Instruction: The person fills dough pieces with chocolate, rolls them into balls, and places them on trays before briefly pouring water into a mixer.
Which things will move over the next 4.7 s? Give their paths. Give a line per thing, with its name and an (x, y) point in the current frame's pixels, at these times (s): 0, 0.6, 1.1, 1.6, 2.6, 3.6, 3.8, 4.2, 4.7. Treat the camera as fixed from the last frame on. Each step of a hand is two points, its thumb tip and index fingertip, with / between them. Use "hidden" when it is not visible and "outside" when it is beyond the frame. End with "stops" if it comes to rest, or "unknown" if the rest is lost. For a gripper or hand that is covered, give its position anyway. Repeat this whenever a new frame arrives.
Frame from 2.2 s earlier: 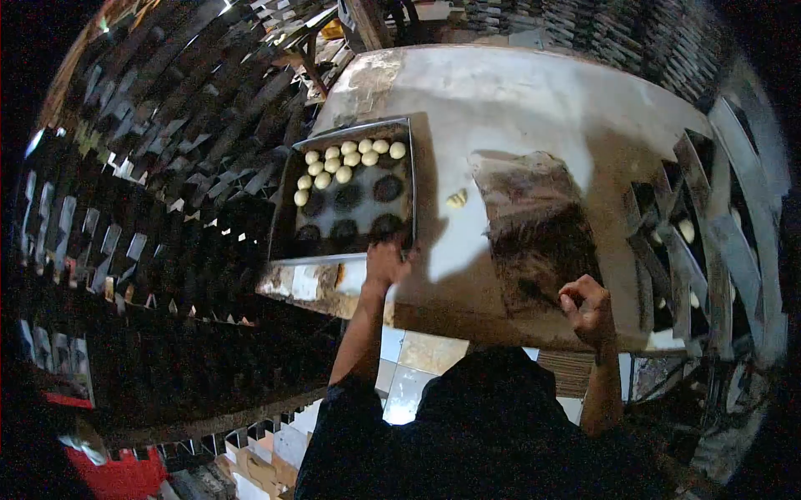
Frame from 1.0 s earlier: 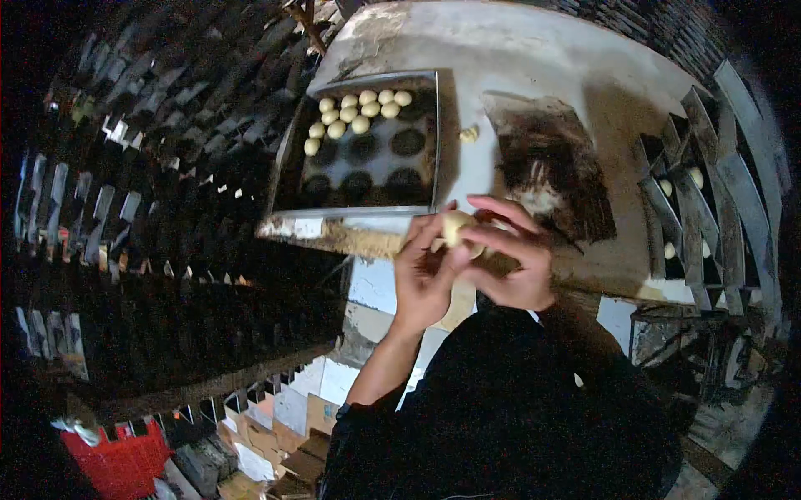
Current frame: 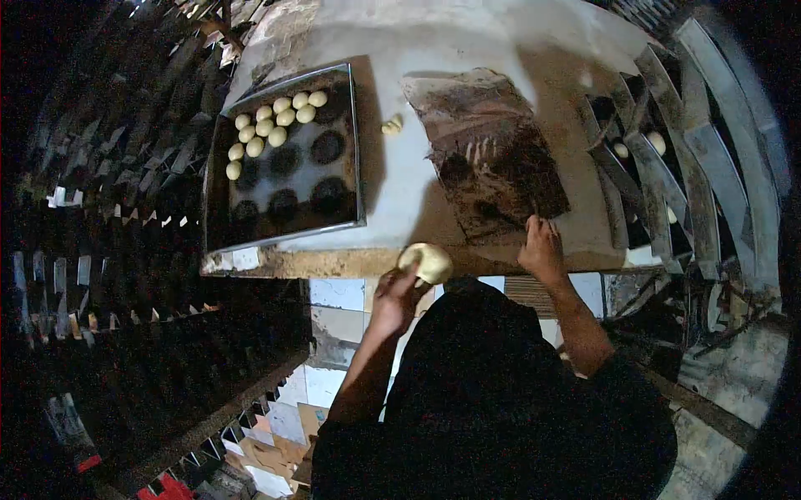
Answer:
pale dough ball: (427, 262) (394, 216) (448, 189) (429, 213) (352, 439) (742, 306) (777, 306) hidden hidden
chocolate-coated spoon: (499, 215) (454, 154) (460, 196) (439, 207) (499, 215) stops
left hand: (409, 264)/(422, 255) (386, 215)/(385, 204) (430, 185)/(446, 183) (411, 217)/(429, 209) (387, 428)/(346, 421) (760, 300)/(751, 290) unknown
right hand: (523, 236)/(525, 218) (464, 168)/(459, 159) (483, 206)/(468, 187) (456, 206)/(449, 203) (367, 459)/(356, 450) (760, 326)/(767, 307) unknown

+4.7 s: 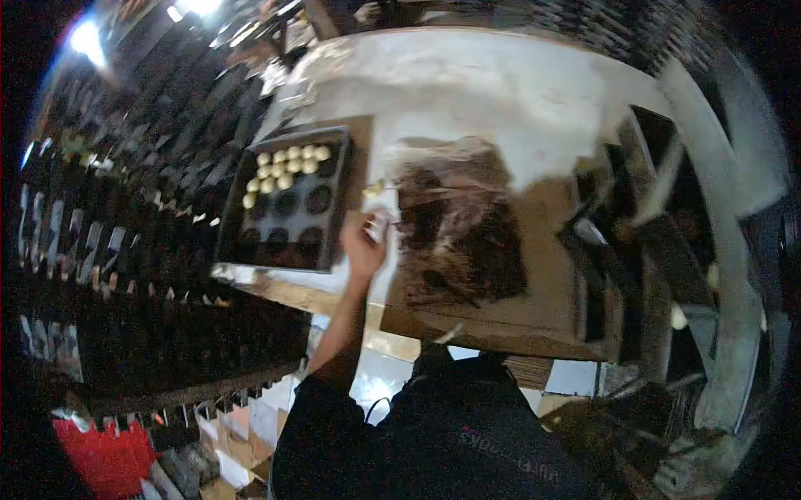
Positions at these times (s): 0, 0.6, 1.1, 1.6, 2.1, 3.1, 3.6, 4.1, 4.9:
pale dough ball: (309, 166) (323, 154) (480, 353) (321, 388) (330, 366) (355, 247) (373, 265) (272, 343) (300, 469)
chocolate-coated spoon: (446, 287) (446, 287) (446, 287) (446, 287) (446, 287) (424, 226) (431, 271) (439, 289) (439, 289)
left hand: (385, 220)/(377, 213) (334, 162)/(317, 148) (483, 345)/(476, 304) (334, 381)/(348, 372) (321, 360)/(338, 356) (349, 247)/(361, 242) (359, 261)/(379, 256) (300, 364)/(271, 327) (282, 460)/(322, 451)

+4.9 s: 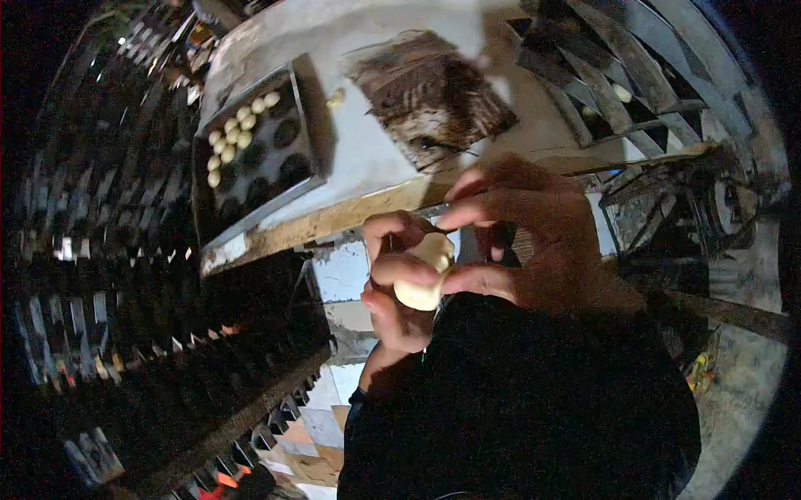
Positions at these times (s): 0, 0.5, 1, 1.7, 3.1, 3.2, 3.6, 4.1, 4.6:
pale dough ball: (424, 271) (697, 92) hidden hidden hidden hidden hidden hidden hidden
pale dough ball: (244, 139) (244, 139) (244, 139) (244, 139) (417, 187) (379, 214) (434, 244) (357, 209) (379, 180)
chocolate-coated spoon: (442, 146) (442, 146) (442, 146) hidden hidden hidden (440, 146) (402, 102) (389, 125)
left hand: (380, 314)/(431, 262) (738, 125)/(717, 67) unknown
right hand: (452, 280)/(456, 244) (705, 124)/(712, 95) unknown

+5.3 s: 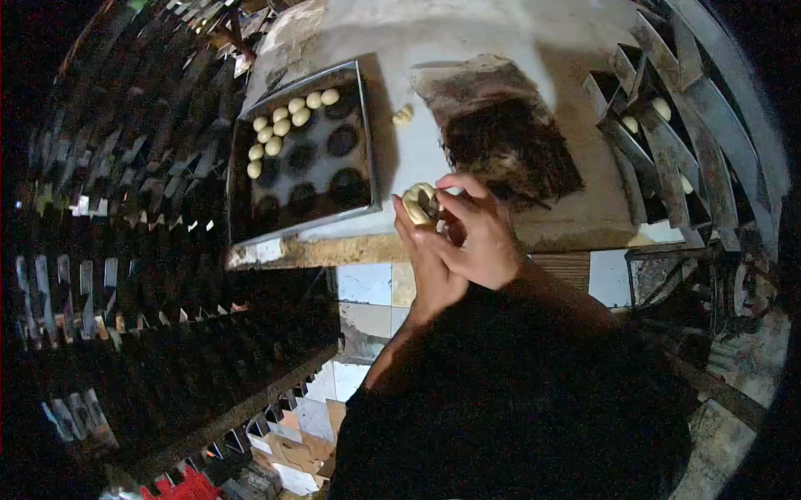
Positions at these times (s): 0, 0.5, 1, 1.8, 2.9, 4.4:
pale dough ball: (421, 204) (349, 429) (608, 378) hidden hidden hidden
pale dough ball: (273, 146) (273, 146) (273, 146) (273, 146) (273, 146) (408, 256)
left hand: (445, 229)/(402, 197) (395, 406)/(376, 380) (549, 375)/(575, 330) (772, 219)/(769, 206) (309, 147)/(300, 151) (449, 287)/(455, 275)
right hand: (429, 230)/(437, 200) (392, 400)/(390, 368) (584, 344)/(603, 306) unknown

